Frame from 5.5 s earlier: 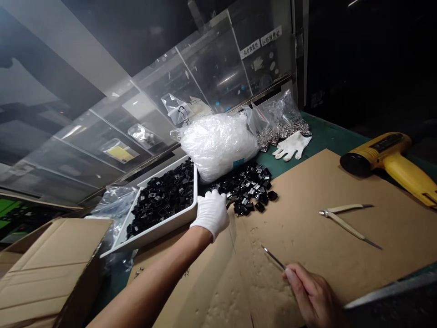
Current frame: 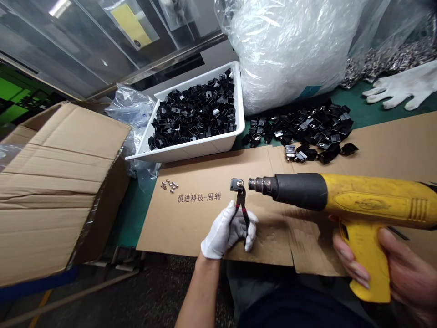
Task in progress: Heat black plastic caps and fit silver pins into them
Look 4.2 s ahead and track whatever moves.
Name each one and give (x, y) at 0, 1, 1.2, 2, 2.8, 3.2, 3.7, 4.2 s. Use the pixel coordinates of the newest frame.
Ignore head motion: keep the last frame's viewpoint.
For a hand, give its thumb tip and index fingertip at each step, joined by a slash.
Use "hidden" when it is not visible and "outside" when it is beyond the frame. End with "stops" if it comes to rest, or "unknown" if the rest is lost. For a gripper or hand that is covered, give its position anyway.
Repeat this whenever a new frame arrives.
right hand: (375, 232)/(337, 227) (374, 232)/(340, 230) (374, 232)/(339, 229) (374, 231)/(339, 228) (375, 231)/(337, 227) (377, 232)/(339, 226) (381, 231)/(340, 226) (384, 233)/(342, 225)

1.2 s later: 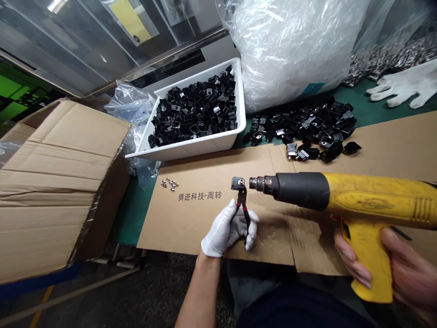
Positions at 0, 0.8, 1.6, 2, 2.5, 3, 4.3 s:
yellow heat gun: (354, 198) (354, 198) (355, 198) (358, 197) (358, 196) (360, 196) (365, 199)
left hand: (233, 200)/(257, 221) (233, 200)/(257, 220) (233, 200)/(257, 220) (236, 200)/(260, 220) (237, 200)/(261, 221) (238, 201)/(261, 222) (243, 206)/(259, 206)
right hand: (376, 232)/(340, 228) (376, 231)/(340, 228) (377, 231)/(338, 226) (380, 232)/(341, 226) (384, 231)/(341, 225) stops

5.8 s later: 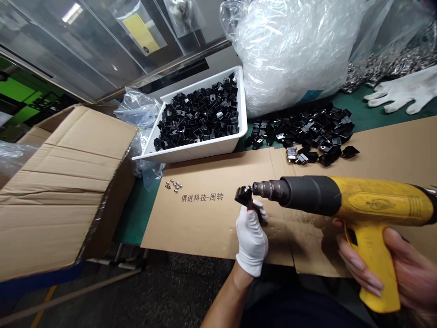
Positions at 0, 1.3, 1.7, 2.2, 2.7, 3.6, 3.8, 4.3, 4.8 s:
yellow heat gun: (359, 201) (351, 204) (348, 204) (345, 204) stops
red and black handled pliers: (252, 206) hidden (227, 201) (228, 201) (230, 201) (231, 201) (228, 200) (231, 199) (235, 199)
black plastic cap with silver pin: (244, 195) hidden (233, 210) (234, 212) (237, 211) (238, 211) (234, 212) (229, 211) (231, 211)
right hand: (382, 232)/(339, 229) (373, 231)/(335, 232) (370, 230)/(333, 234) (368, 229)/(331, 236) (367, 228)/(332, 236) (368, 228)/(334, 234) (369, 228)/(332, 235) (365, 225)/(330, 231) (366, 226)/(332, 231)

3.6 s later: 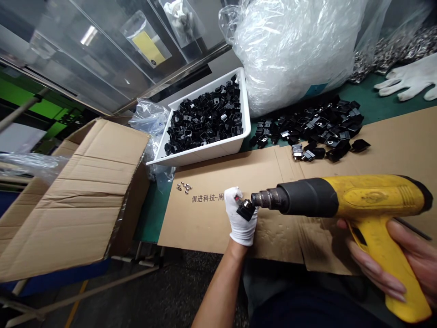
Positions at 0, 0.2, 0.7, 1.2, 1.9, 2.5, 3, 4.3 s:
yellow heat gun: (355, 198) (355, 197) (353, 197) (353, 197) (355, 197) (369, 196) (407, 202) (425, 218)
red and black handled pliers: (238, 200) (236, 199) (238, 197) (242, 198) (232, 199) (244, 205) (255, 218) (255, 227)
black plastic cap with silver pin: (246, 210) (242, 210) (237, 209) (239, 209) (242, 200) (262, 200) (273, 212) (272, 223)
left hand: (251, 196)/(242, 194) (250, 194)/(241, 194) (253, 195)/(246, 193) (258, 197)/(250, 195) (243, 200)/(235, 195) (244, 203)/(237, 204) (249, 211)/(246, 216) (255, 217)/(250, 225)
right hand: (382, 223)/(344, 231) (383, 224)/(343, 231) (378, 221)/(340, 228) (379, 221)/(343, 228) (382, 224)/(344, 229) (391, 221)/(350, 225) (430, 235)/(374, 232) outside/(400, 253)

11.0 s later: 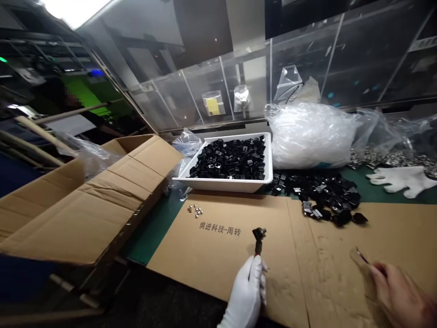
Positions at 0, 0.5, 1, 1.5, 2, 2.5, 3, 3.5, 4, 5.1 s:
red and black handled pliers: (257, 252) (264, 268) (267, 267) (269, 269) (277, 288) (279, 290) (281, 300) (276, 299) (273, 300) (277, 304)
black plastic cap with silver pin: (259, 234) (267, 249) (270, 248) (270, 251) (274, 263) (275, 265) (272, 270) (268, 272) (267, 273) (272, 276)
L-shaped metal hex key: (366, 261) (296, 242) (293, 243) (293, 248) (296, 267) (301, 266) (295, 275) (285, 278) (281, 277) (289, 274)
left hand: (256, 254)/(264, 272) (266, 269)/(271, 290) (271, 268)/(273, 291) (272, 271)/(278, 290) (278, 288)/(282, 317) (280, 290)/(289, 322) (276, 296)/outside (275, 294)/(292, 327) (269, 300)/outside (273, 308)/outside
right hand: (367, 268)/(371, 272) (304, 255)/(292, 237) (302, 259)/(290, 239) (300, 259)/(289, 245) (300, 272)/(286, 257) (306, 273)/(293, 260) (297, 276)/(290, 270) (289, 281)/(282, 276) (284, 283)/(279, 279) (288, 287)/(281, 273)

